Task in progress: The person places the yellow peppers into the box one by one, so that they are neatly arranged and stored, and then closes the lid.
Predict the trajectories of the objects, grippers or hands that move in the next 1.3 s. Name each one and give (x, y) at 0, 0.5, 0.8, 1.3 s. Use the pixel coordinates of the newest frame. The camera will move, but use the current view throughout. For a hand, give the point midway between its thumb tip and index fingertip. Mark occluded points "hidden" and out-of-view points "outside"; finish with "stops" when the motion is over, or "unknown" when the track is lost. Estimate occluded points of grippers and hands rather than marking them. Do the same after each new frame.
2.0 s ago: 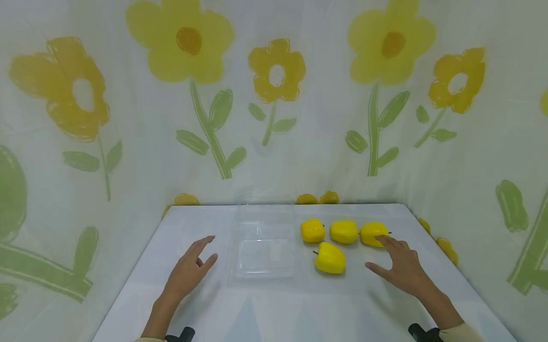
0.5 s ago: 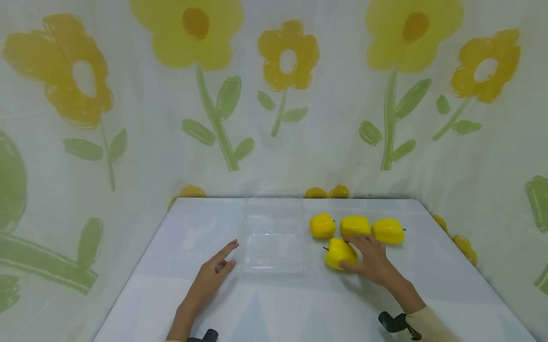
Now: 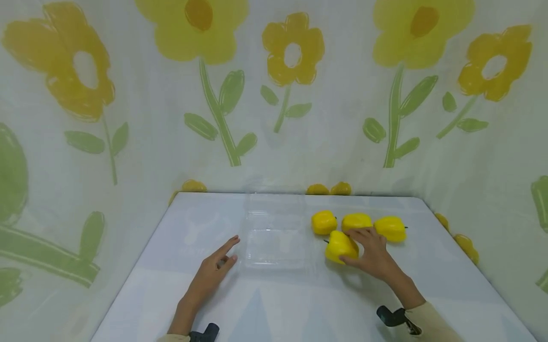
yellow bell pepper: (342, 248) (340, 241) (333, 234) (319, 227)
right hand: (341, 247) (339, 240) (333, 234) (317, 226)

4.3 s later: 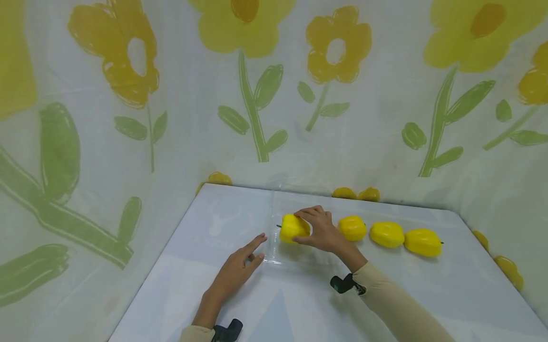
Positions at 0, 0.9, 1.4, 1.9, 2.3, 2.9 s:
right hand: (291, 228) (286, 228) (284, 229) (286, 229) (296, 228) (328, 229)

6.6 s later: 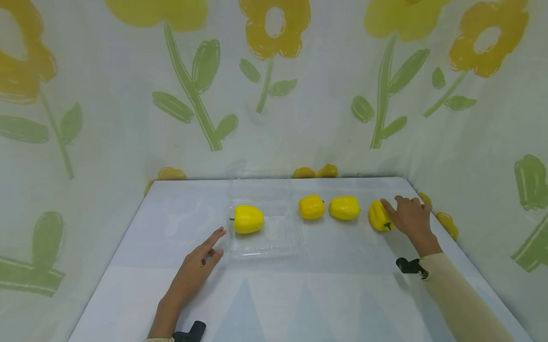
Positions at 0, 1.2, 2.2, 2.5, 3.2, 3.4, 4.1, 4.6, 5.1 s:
yellow bell pepper: (382, 216) (382, 217) (382, 219) (381, 217) (359, 213) (353, 211) (331, 208) (318, 206) (308, 206)
right hand: (389, 201) (390, 211) (383, 216) (381, 215) (361, 212) (354, 210) (332, 208) (320, 206) (308, 206)

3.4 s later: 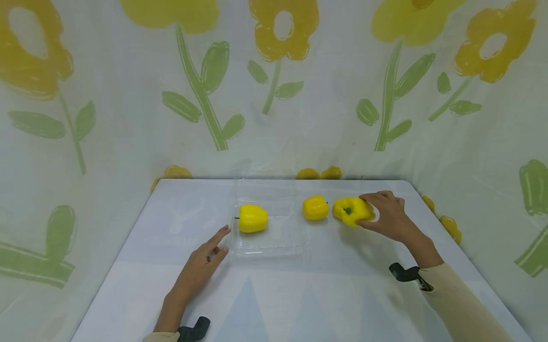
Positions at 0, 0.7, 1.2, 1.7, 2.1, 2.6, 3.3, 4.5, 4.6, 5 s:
yellow bell pepper: (357, 212) (336, 209) (323, 206) (313, 206) (305, 207) (294, 208) (284, 210) (280, 215) stops
right hand: (358, 211) (336, 208) (325, 206) (313, 206) (304, 207) (293, 208) (282, 210) (277, 216) (278, 215) (288, 209)

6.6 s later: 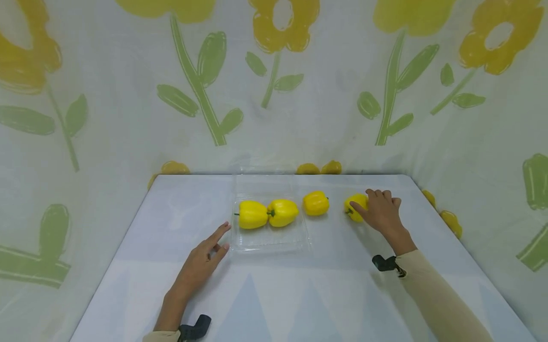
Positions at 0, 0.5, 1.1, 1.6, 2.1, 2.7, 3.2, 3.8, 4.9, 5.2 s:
yellow bell pepper: (358, 207) (358, 208) (360, 208) (360, 208) (360, 208) (360, 209) (359, 209) (354, 209) (343, 210) (338, 210)
right hand: (360, 198) (359, 201) (361, 203) (361, 205) (361, 206) (361, 207) (359, 207) (354, 208) (342, 209) (338, 210)

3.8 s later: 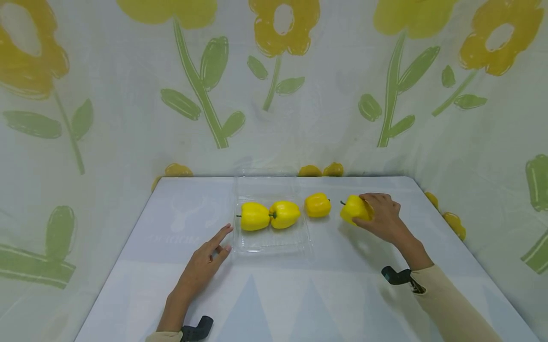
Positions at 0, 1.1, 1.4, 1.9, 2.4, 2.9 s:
yellow bell pepper: (355, 210) (344, 211) (339, 211) (330, 212) (322, 213) (315, 213)
right hand: (356, 209) (344, 211) (339, 211) (330, 212) (321, 213) (312, 214)

